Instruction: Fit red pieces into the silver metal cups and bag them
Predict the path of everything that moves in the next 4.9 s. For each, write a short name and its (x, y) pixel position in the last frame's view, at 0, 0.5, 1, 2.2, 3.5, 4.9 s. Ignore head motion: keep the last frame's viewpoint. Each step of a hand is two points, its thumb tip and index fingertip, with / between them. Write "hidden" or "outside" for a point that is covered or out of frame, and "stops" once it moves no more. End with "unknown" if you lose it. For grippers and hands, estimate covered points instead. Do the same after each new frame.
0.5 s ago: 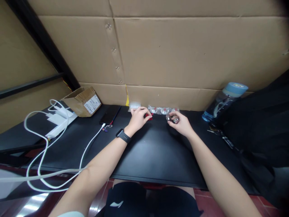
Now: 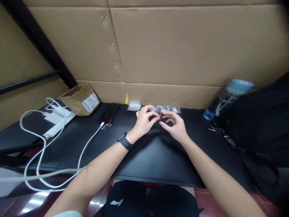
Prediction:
silver metal cup: (161, 116) (160, 117) (161, 120) (163, 131) stops
silver metal cup: hidden hidden hidden (177, 117) (164, 117) (163, 117)
small red piece: (157, 117) (157, 119) (158, 121) (164, 130) stops
left hand: (158, 117)/(159, 118) (157, 118)/(159, 118) (156, 115)/(156, 114) (147, 116)/(148, 116) (161, 119)/(162, 119) (162, 120)/(161, 118)
right hand: (161, 123)/(163, 114) (160, 124)/(161, 116) (162, 121)/(161, 123) (175, 119)/(177, 113) (165, 123)/(167, 113) (164, 124)/(168, 114)

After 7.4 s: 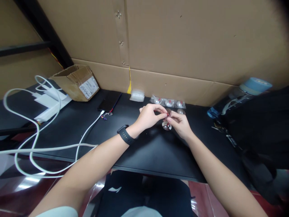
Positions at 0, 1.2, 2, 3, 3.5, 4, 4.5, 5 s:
right hand: (167, 120)/(165, 120) (167, 122)/(172, 113) (167, 122)/(172, 114) (168, 122)/(172, 113) (169, 122)/(172, 113) (168, 122)/(172, 113) (167, 123)/(170, 109) (167, 125)/(169, 110)

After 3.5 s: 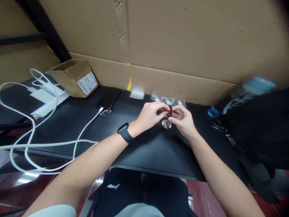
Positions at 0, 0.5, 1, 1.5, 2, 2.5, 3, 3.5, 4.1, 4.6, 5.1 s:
left hand: (167, 112)/(171, 112) (167, 113)/(171, 109) (169, 114)/(169, 107) (167, 114)/(169, 107) (167, 114)/(168, 110) (165, 112)/(164, 111) (167, 113)/(168, 111) (166, 115)/(163, 106) (164, 112)/(171, 111) (166, 112)/(167, 104) (166, 112)/(166, 104)
right hand: (169, 120)/(172, 111) (168, 120)/(172, 111) (167, 122)/(170, 107) (167, 123)/(169, 107) (167, 120)/(169, 107) (165, 121)/(168, 107) (168, 121)/(169, 107) (168, 124)/(168, 108) (167, 120)/(167, 109) (171, 114)/(169, 109) (171, 112)/(169, 113)

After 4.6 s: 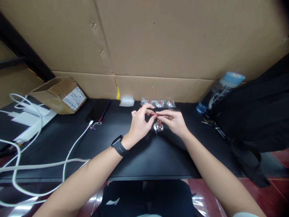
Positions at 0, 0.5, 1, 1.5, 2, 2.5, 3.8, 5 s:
silver metal cup: (158, 127) (158, 127) (158, 127) (158, 127) (158, 127) (159, 113) (164, 115) (173, 109)
silver metal cup: (156, 116) (156, 115) (157, 116) (156, 117) (151, 119) (154, 114) (160, 115) (169, 109)
small red piece: (159, 125) (159, 125) (159, 125) (159, 125) (160, 124) (163, 113) (167, 115) (175, 110)
small red piece: (154, 115) (153, 117) (156, 119) (154, 118) (149, 119) (151, 114) (156, 115) (166, 110)
left hand: (154, 116)/(154, 109) (154, 117)/(154, 109) (157, 120)/(157, 113) (156, 119)/(155, 120) (149, 118)/(150, 120) (153, 115)/(153, 116) (132, 108)/(133, 106) (125, 106)/(125, 107)
right hand: (158, 118)/(157, 113) (159, 116)/(158, 117) (161, 115)/(159, 117) (158, 117)/(156, 118) (159, 126)/(159, 125) (162, 112)/(162, 115) (158, 121)/(157, 111) (166, 114)/(166, 105)

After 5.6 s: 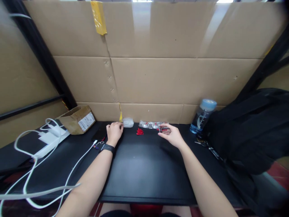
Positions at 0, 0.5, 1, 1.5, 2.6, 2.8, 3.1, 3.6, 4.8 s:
silver metal cup: (163, 129) (166, 129) (166, 140) (163, 136) (156, 140) (157, 139) (156, 137) hidden (157, 137)
silver metal cup: (161, 129) (163, 129) (164, 142) (162, 136) (156, 142) (156, 140) (156, 139) (157, 144) (156, 138)
small red piece: (165, 130) (168, 130) (166, 140) (165, 134) (157, 138) (157, 137) (156, 136) hidden hidden
small clear plastic bag: (123, 124) (154, 146) (155, 137) (153, 136) (153, 135) (153, 135) (155, 140) (156, 142) (154, 138)
left hand: (122, 125)/(123, 126) (153, 153)/(154, 153) (156, 156)/(160, 148) (157, 154)/(159, 144) (156, 153)/(159, 146) (156, 154)/(159, 147) (147, 147)/(152, 149) (151, 145)/(152, 141) (152, 143)/(152, 135)
right hand: (159, 134)/(159, 127) (162, 132)/(163, 125) (164, 151)/(162, 144) (160, 141)/(158, 134) (159, 143)/(159, 140) (158, 140)/(160, 138) (155, 142)/(156, 139) (162, 139)/(157, 139) (157, 141)/(153, 135)

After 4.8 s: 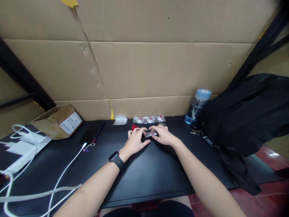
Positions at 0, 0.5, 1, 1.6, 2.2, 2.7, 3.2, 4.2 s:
silver metal cup: (153, 133) (150, 132) (151, 132) (152, 131) (151, 131) (152, 132) (154, 131) (144, 118)
silver metal cup: (152, 134) (149, 134) (150, 133) (151, 132) (151, 133) (152, 134) (154, 133) (144, 119)
small clear plastic bag: (150, 133) (148, 133) (149, 132) (151, 131) (150, 131) (151, 132) (153, 132) (143, 119)
left hand: (148, 139)/(148, 131) (143, 135)/(143, 128) (141, 136)/(142, 130) (145, 140)/(149, 135) (145, 140)/(149, 134) (143, 140)/(149, 137) (144, 138)/(148, 134) (129, 130)/(132, 127)

